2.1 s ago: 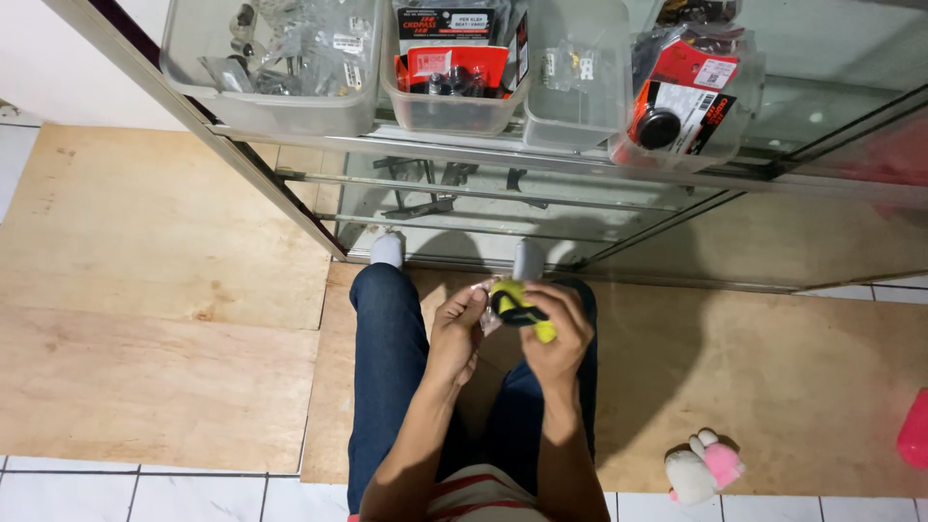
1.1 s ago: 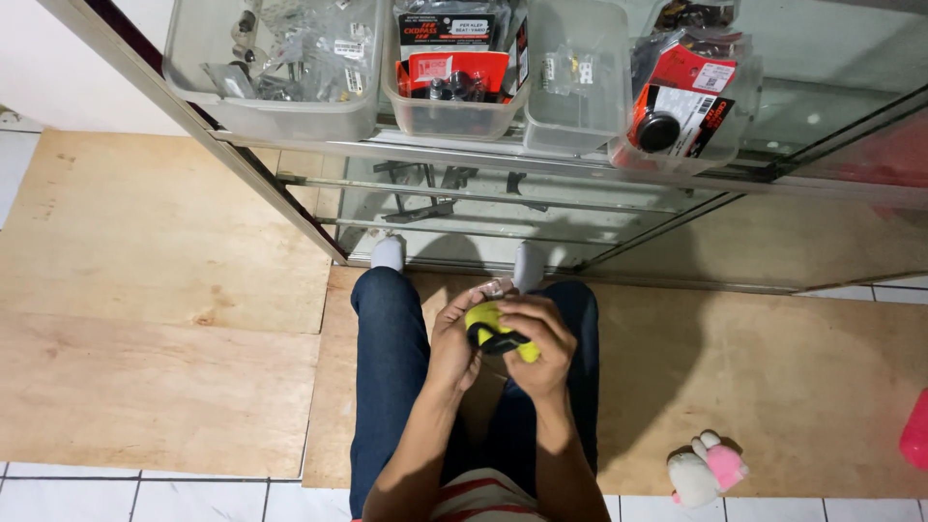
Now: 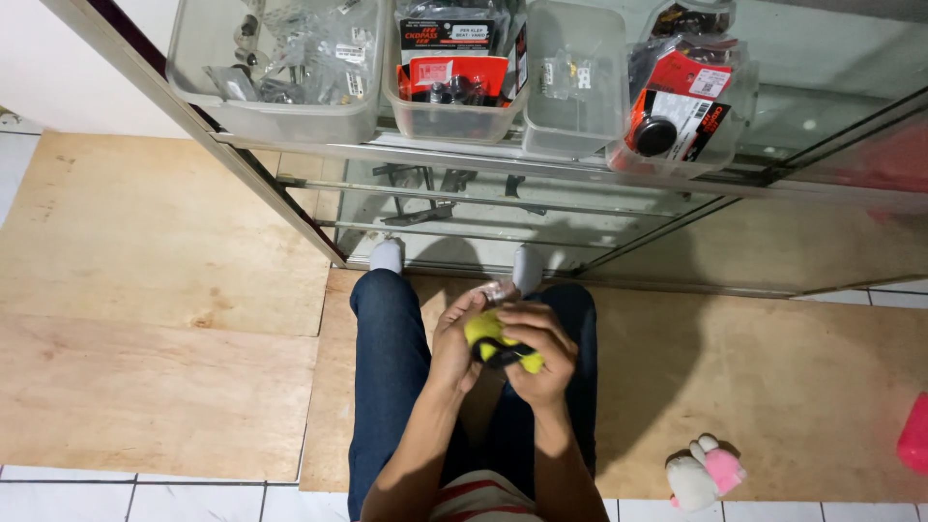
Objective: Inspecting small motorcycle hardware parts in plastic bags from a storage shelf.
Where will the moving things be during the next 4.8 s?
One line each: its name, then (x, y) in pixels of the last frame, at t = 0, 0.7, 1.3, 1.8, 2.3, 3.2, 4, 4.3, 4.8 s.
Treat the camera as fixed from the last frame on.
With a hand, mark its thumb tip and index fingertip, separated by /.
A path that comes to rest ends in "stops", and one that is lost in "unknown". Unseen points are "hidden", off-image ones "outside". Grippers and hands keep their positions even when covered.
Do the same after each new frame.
yellow cloth with black trim: (497, 342) (501, 326) (500, 332) (498, 342) (537, 327) (503, 332) (519, 329) (540, 285) (481, 285)
small clear bag of metal parts: (494, 294) (492, 293) (496, 295) (496, 293) (497, 308) (481, 289) (490, 292) (497, 299) (622, 160)
left hand: (477, 297)/(498, 287) (479, 301)/(498, 289) (481, 306)/(498, 292) (478, 303)/(499, 292) (483, 299)/(503, 290) (469, 294)/(490, 286) (479, 296)/(499, 289) (485, 295)/(496, 284) (618, 163)/(662, 137)
right hand: (499, 332)/(511, 325) (505, 322)/(509, 311) (505, 327)/(508, 317) (500, 334)/(507, 325) (538, 322)/(553, 312) (505, 336)/(516, 306) (521, 328)/(531, 304) (538, 287)/(550, 271) (483, 289)/(493, 271)

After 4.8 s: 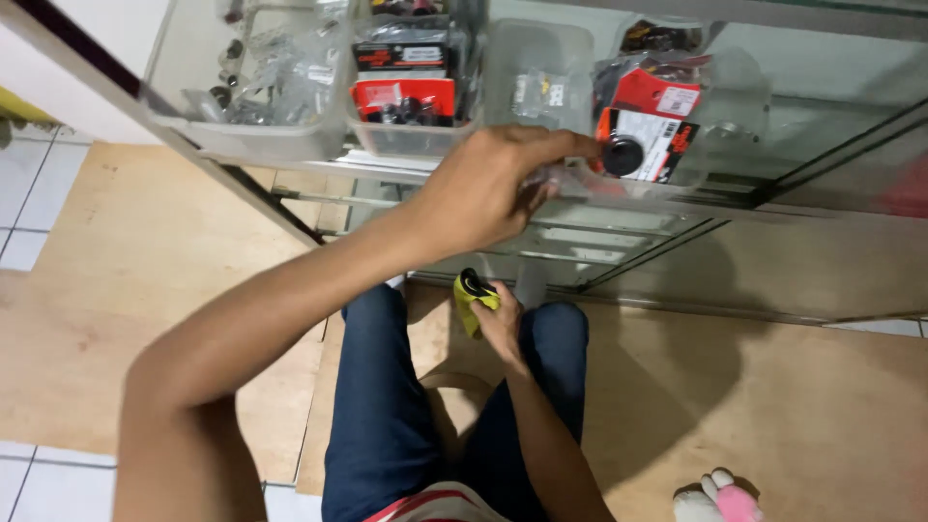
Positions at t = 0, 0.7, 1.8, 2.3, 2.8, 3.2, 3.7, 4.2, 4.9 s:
yellow cloth with black trim: (473, 297) (481, 297) (484, 294) (488, 297) (485, 296) (489, 288) (526, 301) (481, 337) (499, 351)
small clear bag of silver hardware: hidden hidden hidden hidden hidden (430, 279) (455, 274) (462, 302) (465, 316)
left hand: (551, 182)/(590, 155) (531, 80)/(532, 84) (322, 100)/(305, 57) unknown
right hand: (474, 301)/(485, 283) (483, 296)/(491, 278) (484, 296)/(488, 282) (487, 295)/(491, 282) (483, 294)/(486, 280) (488, 297)/(504, 281) (520, 307)/(549, 299) (487, 340)/(478, 335) (513, 358)/(500, 348)

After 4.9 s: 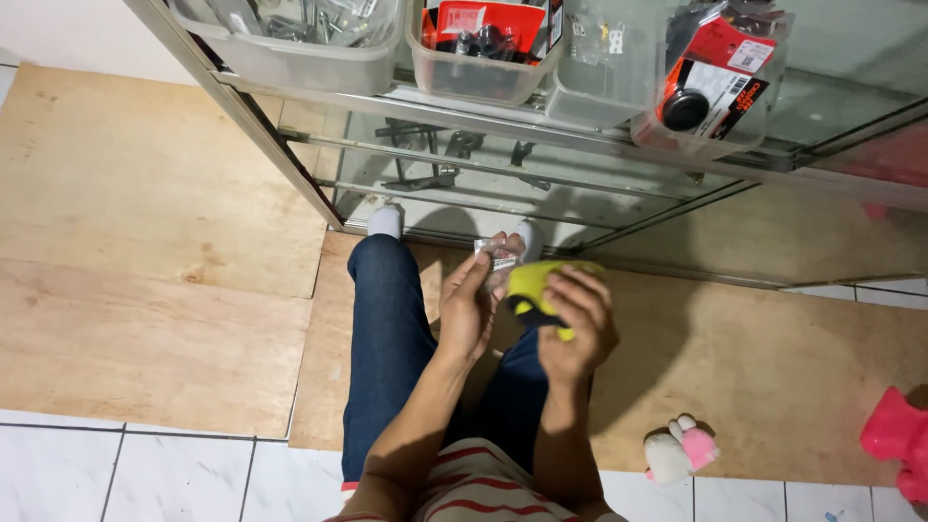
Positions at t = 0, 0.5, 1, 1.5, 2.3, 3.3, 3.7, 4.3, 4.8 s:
yellow cloth with black trim: (542, 293) (543, 296) (539, 301) (534, 302) (566, 287) (570, 285) (564, 280) (569, 291) (566, 292)
small clear bag of silver hardware: (497, 260) (501, 263) (507, 263) (514, 258) (511, 274) (507, 267) (511, 269) stops
left hand: (484, 258)/(506, 242) (486, 261)/(510, 242) (490, 265)/(517, 251) (491, 264)/(514, 250) (492, 266)/(519, 254) stops
right hand: (553, 301)/(547, 289) (556, 300)/(550, 294) (553, 309)/(549, 299) (547, 303)/(544, 299) (570, 285)/(578, 281) (569, 283)/(578, 274) (565, 278)/(574, 270) (566, 283)/(578, 280) (566, 289)/(577, 284)

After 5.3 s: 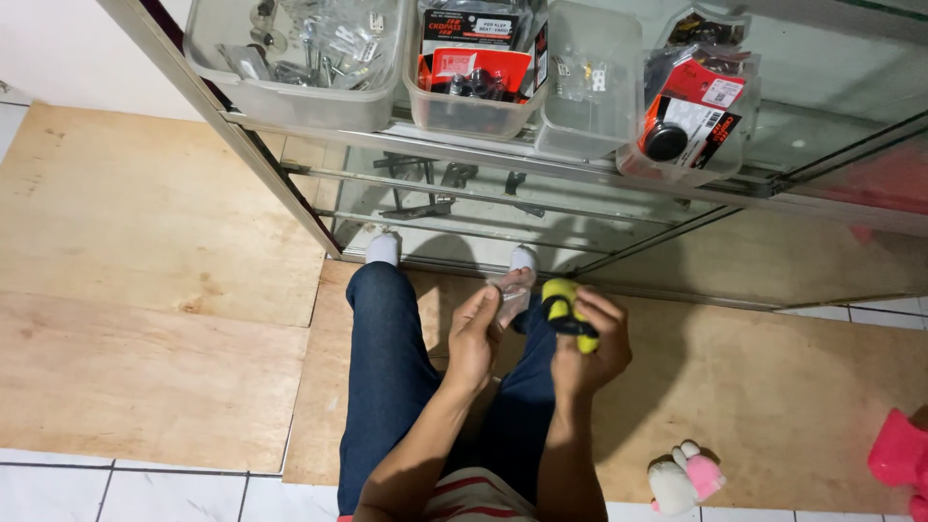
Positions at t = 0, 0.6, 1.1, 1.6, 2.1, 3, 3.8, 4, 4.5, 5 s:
yellow cloth with black trim: (567, 313) (555, 318) (563, 311) (563, 302) (559, 299) (547, 339) (534, 307) (567, 296) (549, 295) (542, 306)
small clear bag of silver hardware: (510, 294) (509, 292) (509, 297) (501, 289) (496, 288) (531, 292) (505, 280) (501, 284) (498, 285) (507, 288)
left hand: (492, 290)/(520, 277) (494, 290)/(519, 275) (491, 289)/(517, 275) (481, 286)/(506, 270) (474, 283)/(500, 266) (505, 298)/(520, 275) (497, 290)/(513, 282) (493, 286)/(509, 275) (486, 285)/(503, 270) (502, 292)/(516, 277)
right hand: (568, 308)/(578, 303) (560, 312)/(570, 307) (561, 303)/(574, 300) (564, 296)/(573, 292) (556, 293)/(567, 288) (554, 345)/(555, 305) (539, 303)/(541, 299) (570, 297)/(571, 287) (558, 302)/(558, 286) (544, 299)/(554, 296)

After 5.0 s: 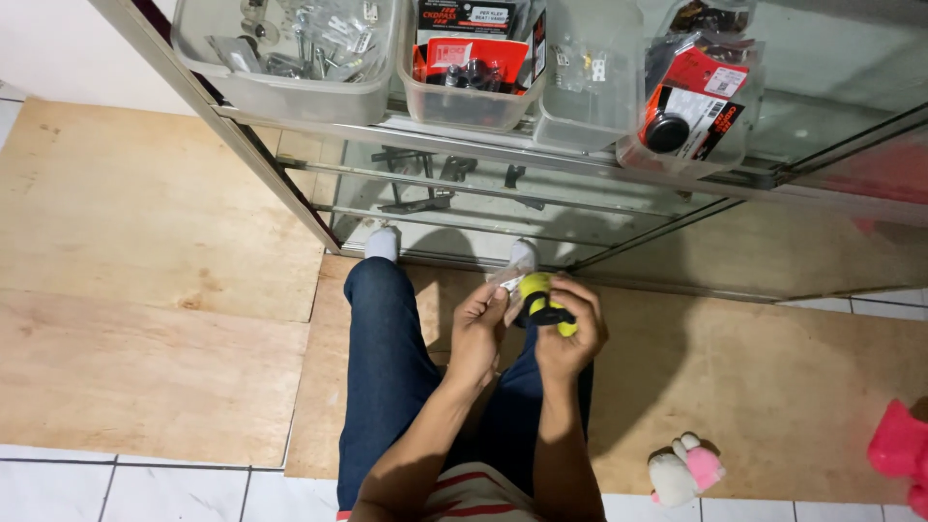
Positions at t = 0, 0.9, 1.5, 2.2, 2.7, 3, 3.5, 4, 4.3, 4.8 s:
yellow cloth with black trim: (544, 303) (528, 319) (525, 315) (529, 321) (531, 321) (563, 295) (537, 308) (540, 317) (570, 326) (598, 342)
small clear bag of silver hardware: (509, 286) (521, 279) (524, 280) (528, 282) (518, 280) (516, 290) (516, 287) (526, 278) (509, 313) (515, 293)
left hand: (503, 290)/(518, 274) (513, 307)/(523, 276) (512, 308)/(527, 284) (503, 309)/(524, 283) (504, 308)/(519, 279) (506, 302)/(519, 285) (504, 309)/(517, 281) (516, 312)/(528, 276) (511, 330)/(518, 309) (511, 295)/(525, 274)
right hand: (546, 297)/(556, 294) (543, 308)/(547, 309) (537, 308)/(542, 308) (531, 308)/(537, 306) (542, 310)/(552, 309) (569, 293)/(574, 285) (547, 300)/(553, 296) (544, 306)/(552, 306) (578, 324)/(581, 311) (600, 326)/(613, 325)

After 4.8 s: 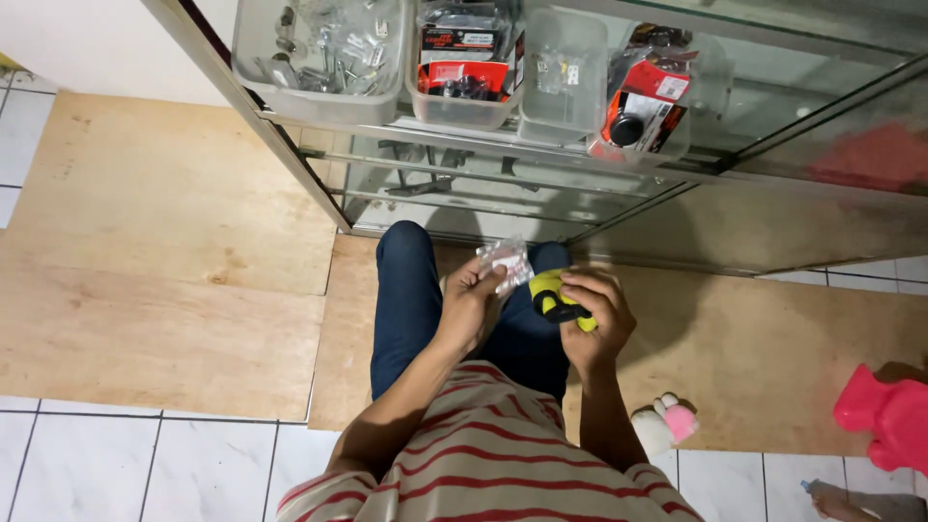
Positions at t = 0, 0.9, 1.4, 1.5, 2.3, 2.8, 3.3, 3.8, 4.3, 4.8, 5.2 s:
yellow cloth with black trim: (558, 299) (524, 243) (550, 233) (569, 226) (533, 243) (514, 247) (515, 241) (512, 240) (508, 238) (512, 239) (499, 242)
small clear bag of silver hardware: (506, 265) (498, 226) (502, 238) (505, 236) (502, 246) (497, 243) (489, 248) (477, 240) (472, 232) (484, 231) (487, 220)
left hand: (503, 267)/(514, 252) (487, 241)/(501, 231) (493, 240)/(509, 232) (492, 240)/(510, 231) (488, 244)/(507, 244) (481, 249)/(495, 249) (476, 247)/(493, 247) (462, 237)/(480, 236) (462, 239)/(477, 229) (469, 238)/(487, 231) (468, 230)/(486, 225)
right hand: (561, 288)/(567, 287) (539, 253)/(526, 236) (567, 247)/(555, 228) (583, 243)/(571, 218) (554, 254)/(540, 230) (534, 248)/(522, 234) (536, 247)/(523, 226) (523, 242)/(513, 233) (518, 239)/(511, 232) (527, 245)/(517, 234) (518, 246)/(508, 233)

